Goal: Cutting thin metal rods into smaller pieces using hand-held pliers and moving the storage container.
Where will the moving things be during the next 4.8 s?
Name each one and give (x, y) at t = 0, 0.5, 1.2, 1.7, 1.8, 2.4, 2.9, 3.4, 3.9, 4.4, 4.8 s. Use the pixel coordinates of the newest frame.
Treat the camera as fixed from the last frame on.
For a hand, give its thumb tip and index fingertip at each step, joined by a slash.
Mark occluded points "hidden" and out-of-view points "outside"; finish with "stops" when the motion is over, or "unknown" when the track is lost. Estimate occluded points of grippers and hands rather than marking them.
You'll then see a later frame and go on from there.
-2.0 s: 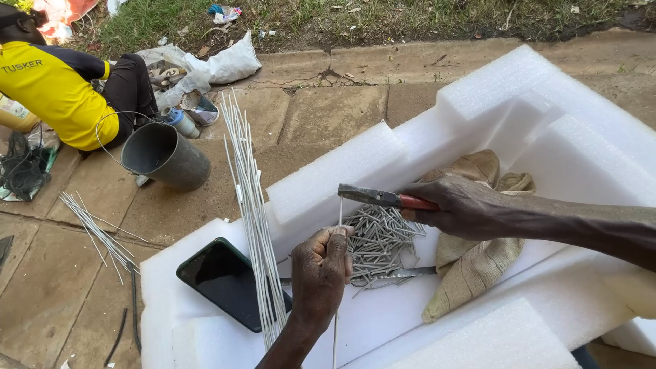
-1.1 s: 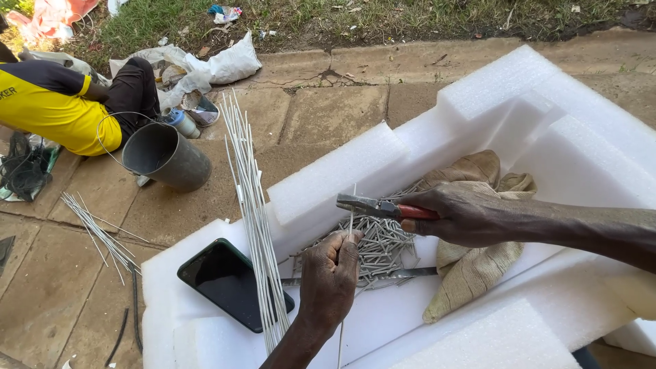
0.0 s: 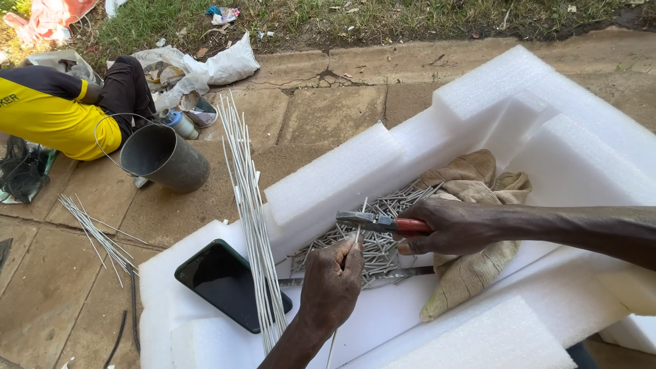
red-handled pliers: (391, 224) (389, 228) (384, 218) (391, 207) (391, 206) (394, 233) (390, 224) (392, 202) (396, 233) (392, 198) (394, 224)
thin metal rod: (346, 282) (342, 283) (335, 282) (329, 282) (329, 282) (327, 286) (329, 284) (332, 278) (332, 286) (333, 291) (324, 288)
left hand: (356, 243)/(345, 273) (360, 235)/(342, 267) (345, 233)/(339, 264) (342, 230)/(330, 264) (339, 230)/(330, 262) (337, 233)/(339, 230) (335, 227)/(354, 228) (338, 230)/(353, 237) (338, 234)/(349, 229) (335, 231)/(354, 235) (319, 228)/(341, 221)
right hand: (397, 251)/(417, 245) (394, 252)/(417, 248) (390, 233)/(412, 239) (399, 221)/(421, 222) (400, 221)/(424, 224) (405, 242)/(406, 269) (394, 246)/(414, 257) (406, 205)/(401, 206) (402, 252)/(417, 268) (414, 204)/(402, 194) (404, 239)/(415, 253)

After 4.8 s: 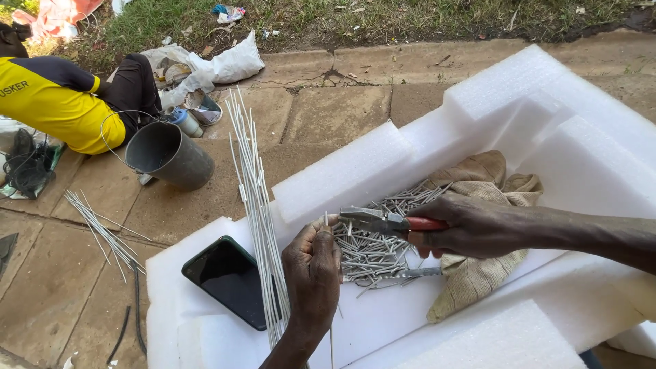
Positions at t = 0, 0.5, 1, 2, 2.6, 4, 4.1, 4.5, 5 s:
red-handled pliers: (400, 224) (396, 230) (396, 207) (393, 215) (395, 219) (395, 235) (395, 234) (395, 232) (390, 227)
thin metal rod: (329, 287) (333, 286) (340, 285) (349, 274) (350, 274) (348, 282) (348, 282) (348, 281) (340, 278)
left hand: (325, 227)/(347, 221) (337, 233)/(341, 205) (348, 230)/(338, 203) (362, 236)/(374, 229) (360, 239)/(348, 267) (368, 236)/(354, 268) (368, 236)/(352, 268) (367, 232)/(366, 266) (361, 228)/(356, 258)
right hand: (410, 240)/(421, 254) (403, 243)/(421, 257) (410, 218)/(408, 220) (404, 231)/(424, 231) (402, 235)/(431, 235) (405, 266)/(406, 257) (403, 265)/(409, 257) (407, 253)/(416, 260) (393, 242)/(406, 256)

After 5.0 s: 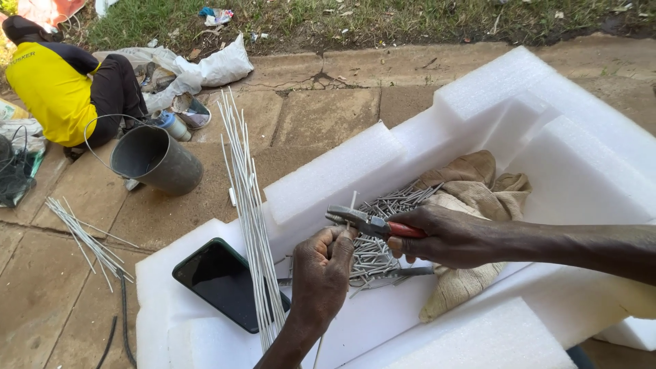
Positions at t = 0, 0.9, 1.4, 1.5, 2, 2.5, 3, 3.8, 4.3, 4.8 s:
red-handled pliers: (383, 228) (417, 222) (408, 235) (407, 237) (401, 219) (399, 232) (404, 212) (400, 230) (394, 231) (401, 209)
thin metal rod: (334, 280) (337, 255) (326, 261) (324, 263) (332, 260) (323, 266) (335, 260) (320, 272) (327, 274) (326, 266)
left hand: (354, 230)/(350, 259) (354, 222)/(349, 246) (346, 222)/(354, 229) (345, 223)/(353, 233) (341, 230)/(342, 261) (336, 232)/(345, 224) (343, 229)/(363, 235) (320, 217)/(342, 220) (336, 222)/(335, 203) (343, 225)/(351, 245)
right hand: (387, 243)/(399, 256) (422, 241)/(443, 263) (412, 253)/(413, 269) (410, 254)/(413, 269) (416, 218)/(402, 213) (406, 254)/(402, 268) (415, 219)/(399, 205) (405, 244)/(420, 266) (402, 244)/(410, 267) (410, 226)/(425, 235)

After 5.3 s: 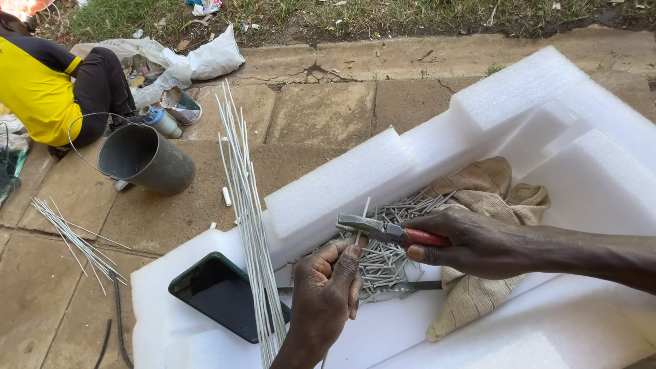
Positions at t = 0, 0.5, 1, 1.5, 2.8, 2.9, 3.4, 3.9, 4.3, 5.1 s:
red-handled pliers: (400, 235) (399, 239) (399, 244) (399, 225) (403, 243) (404, 235) (402, 225) (403, 238) (405, 223) (400, 247)
thin metal rod: (345, 283) (350, 287) (350, 289) (329, 291) (330, 290) (332, 287) (335, 286) (331, 288) (339, 283) (323, 294)
left hand: (360, 245)/(379, 254) (366, 248)/(372, 276) (364, 252)/(360, 283) (347, 244)/(345, 277) (347, 249)/(357, 245) (346, 246)/(364, 261) (347, 248)/(366, 270) (342, 252)/(345, 280) (343, 247)/(365, 249) (326, 245)/(341, 225)
right hand: (406, 253)/(437, 254) (405, 258)/(428, 264) (403, 269)/(424, 272) (407, 244)/(435, 246) (408, 264)/(411, 275) (406, 255)/(409, 265) (415, 240)/(419, 244) (411, 260)/(404, 271) (414, 233)/(415, 234) (405, 264)/(425, 283)

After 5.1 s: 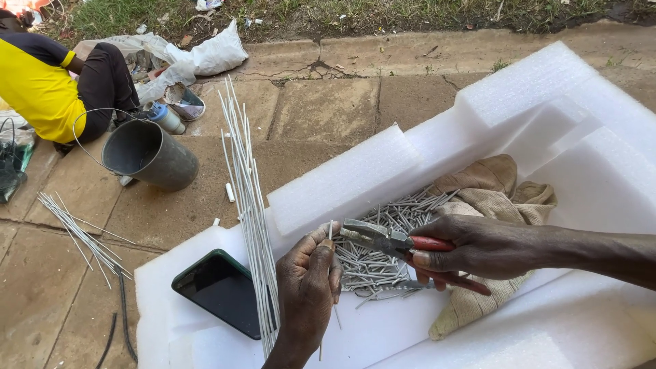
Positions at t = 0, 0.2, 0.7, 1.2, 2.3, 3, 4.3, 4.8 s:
red-handled pliers: (404, 244) (404, 244) (399, 239) (403, 226) (401, 240) (392, 237) (411, 255) (405, 249)
thin metal rod: (326, 290) (329, 290) (338, 287) (348, 267) (359, 270) (352, 268) (328, 287) (332, 284)
left hand: (329, 241)/(344, 222) (334, 242)/(342, 219) (347, 247)/(343, 216) (356, 243)/(374, 256) (373, 251)/(376, 280) (360, 247)/(378, 260) (341, 261)/(346, 247) (343, 246)/(357, 255)
right hand: (408, 261)/(429, 280) (411, 257)/(427, 278) (412, 256)/(436, 256) (414, 243)/(433, 247) (404, 269)/(428, 273) (399, 253)/(430, 251) (424, 268)/(408, 293) (410, 275)/(410, 281)

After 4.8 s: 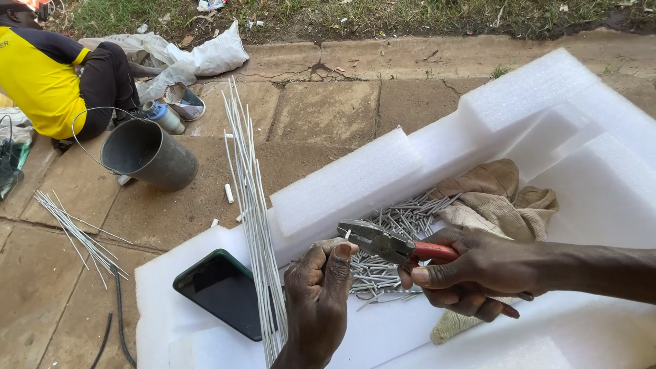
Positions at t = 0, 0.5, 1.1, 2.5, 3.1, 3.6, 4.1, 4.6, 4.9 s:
red-handled pliers: (405, 251) (401, 229) (398, 223) (402, 228) (406, 216) (404, 236) (405, 227) (405, 228) (404, 248)
thin metal rod: (332, 286) (338, 274) (336, 276) (330, 267) (325, 265) (336, 265) (340, 264) (330, 267) (326, 265)
left hand: (343, 248)/(357, 257) (343, 244)/(361, 260) (344, 246)/(361, 260) (333, 239)/(353, 252) (331, 240)/(348, 246) (340, 242)/(354, 249) (344, 245)/(360, 250) (331, 236)/(349, 244) (326, 235)/(347, 235)
right hand: (410, 278)/(410, 284) (410, 246)/(421, 255) (411, 241)/(429, 247) (404, 248)/(429, 262) (410, 236)/(433, 249) (409, 252)/(415, 271) (415, 244)/(440, 246) (414, 247)/(428, 248) (412, 264)/(437, 266)

